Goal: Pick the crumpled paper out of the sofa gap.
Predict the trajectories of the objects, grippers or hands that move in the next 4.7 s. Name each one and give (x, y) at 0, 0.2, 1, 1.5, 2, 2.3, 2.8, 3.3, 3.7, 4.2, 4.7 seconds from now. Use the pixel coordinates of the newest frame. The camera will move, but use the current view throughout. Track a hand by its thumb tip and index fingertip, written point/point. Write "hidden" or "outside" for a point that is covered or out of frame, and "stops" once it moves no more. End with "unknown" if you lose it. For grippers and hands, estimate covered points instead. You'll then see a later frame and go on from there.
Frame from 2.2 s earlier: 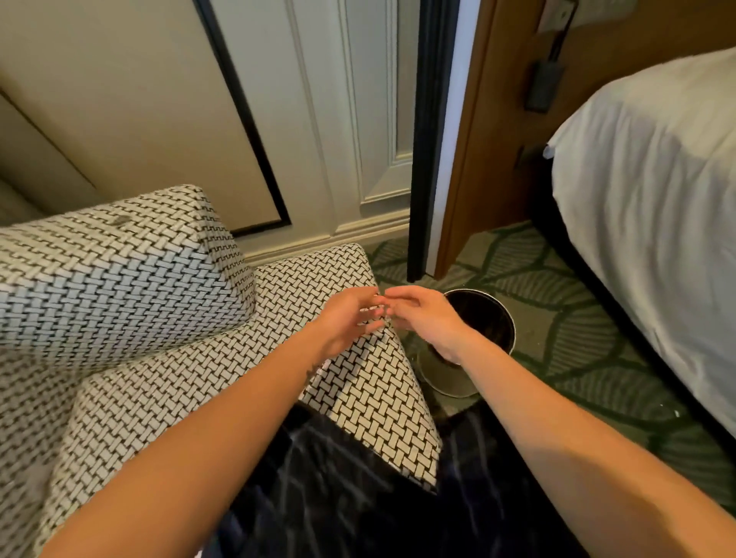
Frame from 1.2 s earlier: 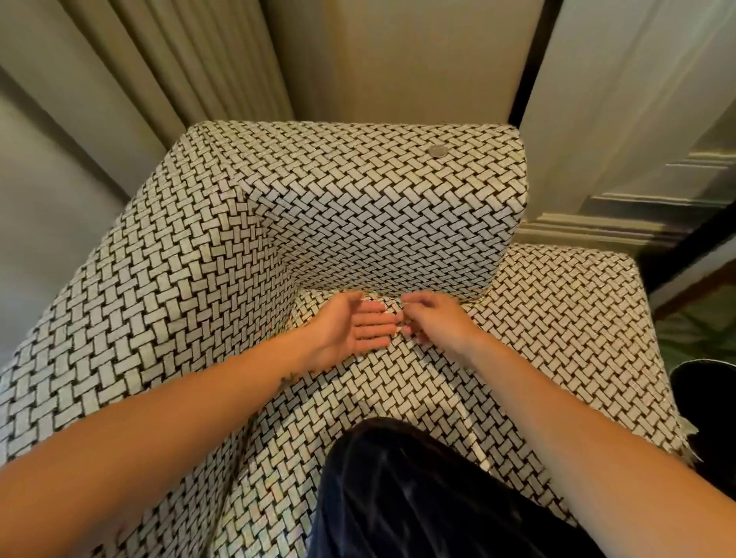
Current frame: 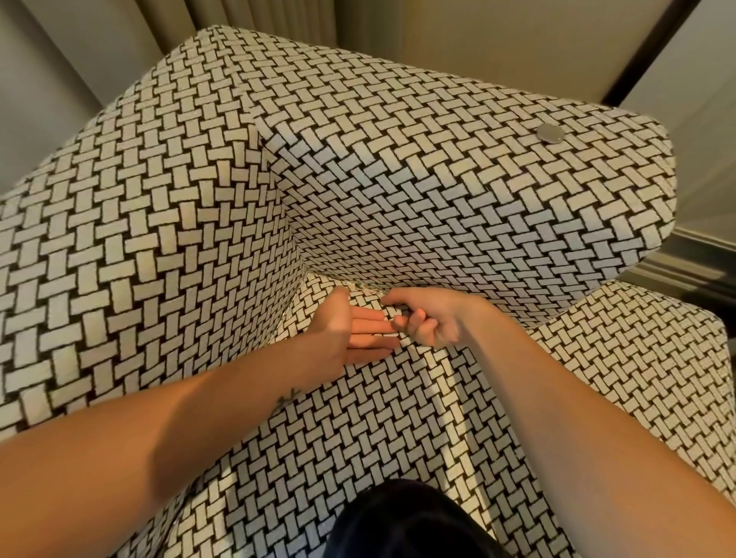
shredded white paper wad: hidden hidden hidden hidden hidden hidden (380, 290) (394, 316) (401, 304) (407, 320) (435, 322)
silver coin: hidden hidden hidden hidden hidden hidden hidden hidden (403, 313) (446, 288) (507, 252)
left hand: (346, 291)/(386, 324) (349, 294)/(390, 331) (348, 296)/(389, 340) (349, 294)/(393, 344) (351, 288)/(392, 339) (351, 288)/(391, 340) (355, 289)/(396, 342) (377, 284)/(400, 318) (388, 306)/(399, 313) (392, 317)/(403, 311) (441, 281)/(441, 290)
right hand: (384, 304)/(394, 319) (389, 310)/(393, 315) (378, 298)/(378, 312) (372, 296)/(378, 302) (375, 295)/(380, 309) (365, 291)/(371, 309) (378, 291)/(382, 308) (400, 327)/(387, 314) (403, 328)/(400, 326) (459, 327)/(448, 314) (516, 261)/(503, 234)

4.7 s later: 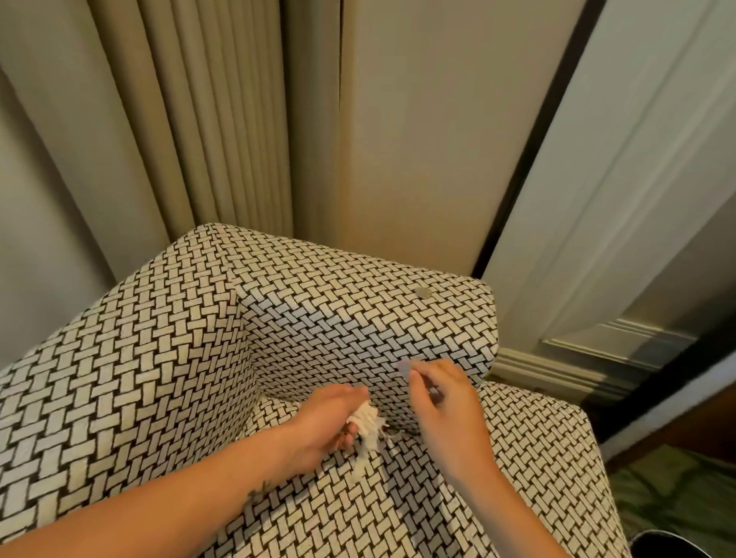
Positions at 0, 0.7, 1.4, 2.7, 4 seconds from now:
shredded white paper wad: (366, 428) (371, 411) (364, 426) (334, 444) (328, 421)
silver coin: (406, 368) (419, 298) stops
left hand: (368, 393)/(370, 401) (373, 395)/(378, 385) (368, 385)/(372, 396) (346, 420)/(349, 428) (319, 423)/(329, 404)
right hand: (409, 374)/(399, 356) (424, 291)/(420, 283) (419, 328)/(415, 315) (327, 431)/(342, 397) (334, 428)/(357, 407)

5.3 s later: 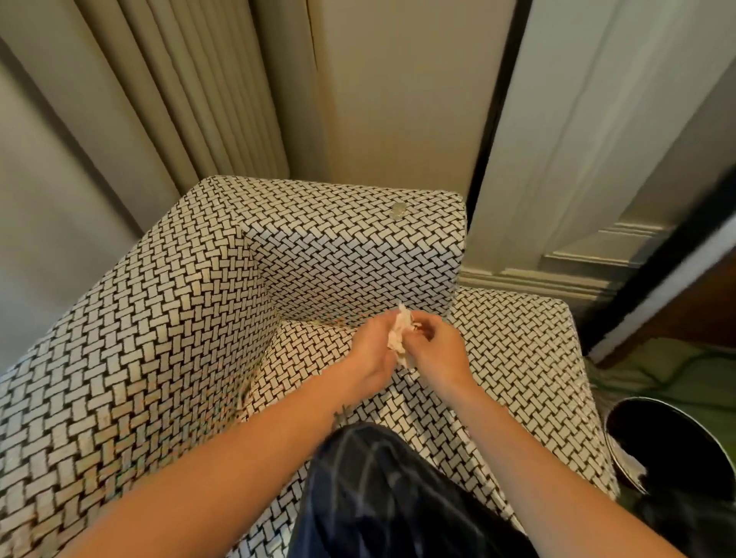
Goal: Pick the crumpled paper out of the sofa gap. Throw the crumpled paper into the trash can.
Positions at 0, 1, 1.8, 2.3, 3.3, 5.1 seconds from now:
shredded white paper wad: (400, 333) (722, 424) (710, 474) hidden hidden hidden
left hand: (398, 319)/(420, 325) (707, 417)/(718, 416) (691, 408)/(689, 422) (580, 346)/(603, 356) (293, 327)/(335, 358) unknown
right hand: (402, 333)/(401, 316) outside (726, 437)/(708, 421) (610, 356)/(595, 345) (337, 324)/(330, 321) (323, 330)/(330, 324)

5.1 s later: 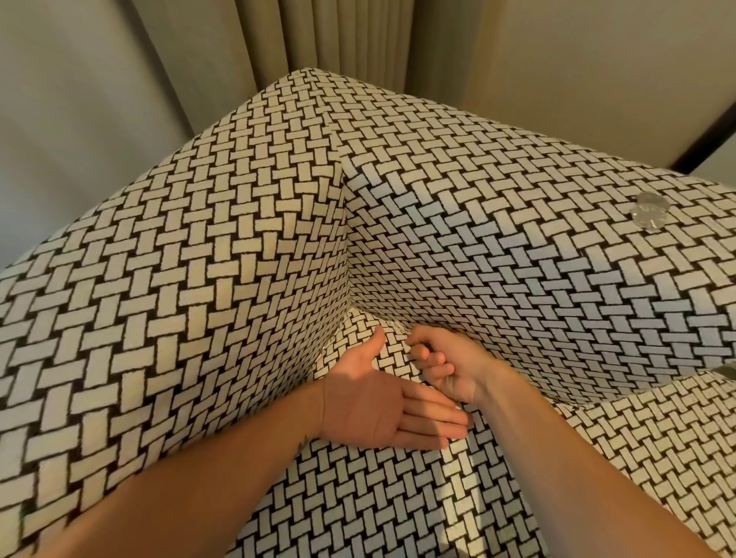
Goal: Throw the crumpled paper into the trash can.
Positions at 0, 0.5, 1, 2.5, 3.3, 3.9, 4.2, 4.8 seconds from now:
right hand: (406, 343)/(420, 341) (404, 344)/(415, 346) (397, 337)/(406, 352) (383, 318)/(386, 341) (375, 316)/(392, 336) (372, 316)/(390, 337) (383, 326)/(399, 342) (391, 335)/(387, 329)

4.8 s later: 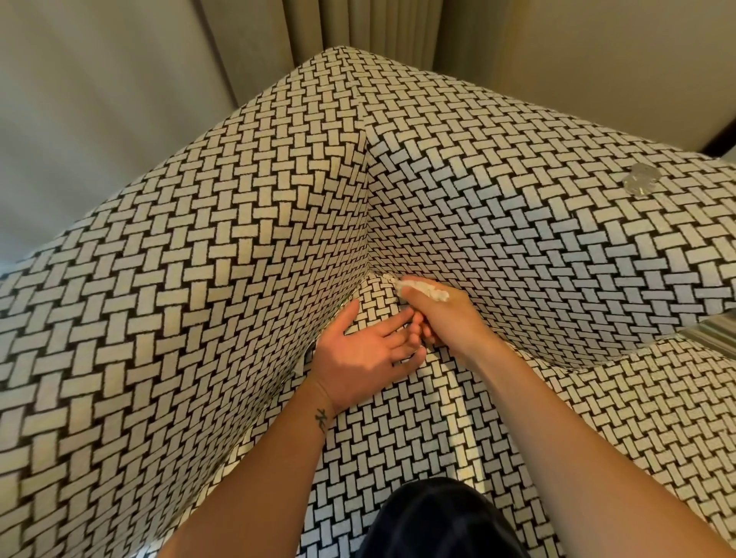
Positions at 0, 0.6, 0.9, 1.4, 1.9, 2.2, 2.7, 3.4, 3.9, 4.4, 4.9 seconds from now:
crumpled white paper: (424, 290) (407, 310) (400, 322) (393, 339) (392, 344) (392, 346) (391, 345) (394, 339) (396, 340) (380, 343) (375, 333)
left hand: (365, 298)/(415, 319) (390, 321)/(408, 317) (377, 306)/(410, 314) (388, 321)/(411, 304) (374, 308)/(399, 321) (359, 293)/(398, 308) (368, 296)/(404, 314) (376, 306)/(413, 318) (387, 330)/(412, 326) (358, 334)/(381, 322) (357, 333)/(391, 325)
right hand: (403, 291)/(399, 288) (389, 336)/(389, 288) (393, 337)/(380, 311) (432, 296)/(413, 282) (385, 276)/(393, 302) (380, 273)/(382, 298) (393, 277)/(387, 298) (389, 304)/(374, 301) (387, 310)/(370, 286) (346, 306)/(347, 290) (367, 332)/(356, 325)

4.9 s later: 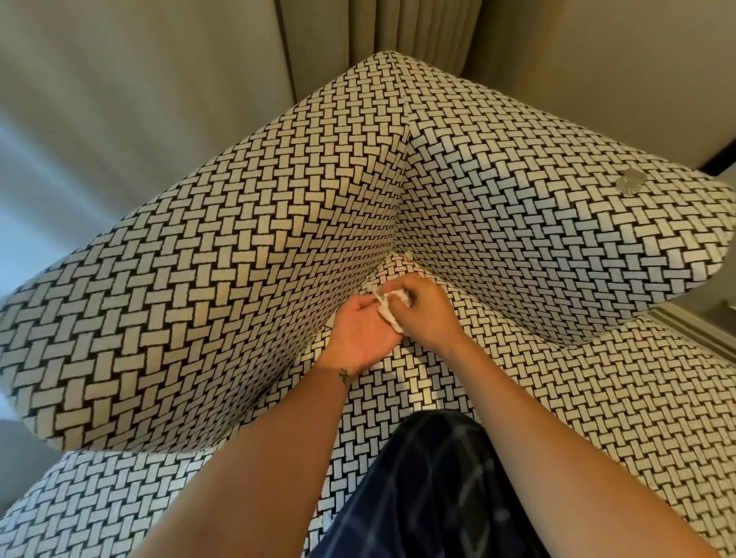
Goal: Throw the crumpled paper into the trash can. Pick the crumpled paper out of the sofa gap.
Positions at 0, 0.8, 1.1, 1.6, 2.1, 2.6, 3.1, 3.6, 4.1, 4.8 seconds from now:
crumpled white paper: (390, 311) (491, 303) (640, 372) outside (688, 556) (688, 556) hidden hidden hidden hidden
left hand: (382, 298)/(412, 294) (549, 328)/(569, 338) outside outside outside outside (691, 399)/(709, 431) (464, 265)/(485, 289) (406, 272)/(431, 302) (383, 268)/(425, 299)
right hand: (392, 297)/(382, 291) (550, 370)/(542, 340) outside outside outside outside outside (519, 321)/(501, 305) (448, 281)/(439, 272) (401, 260)/(405, 277)

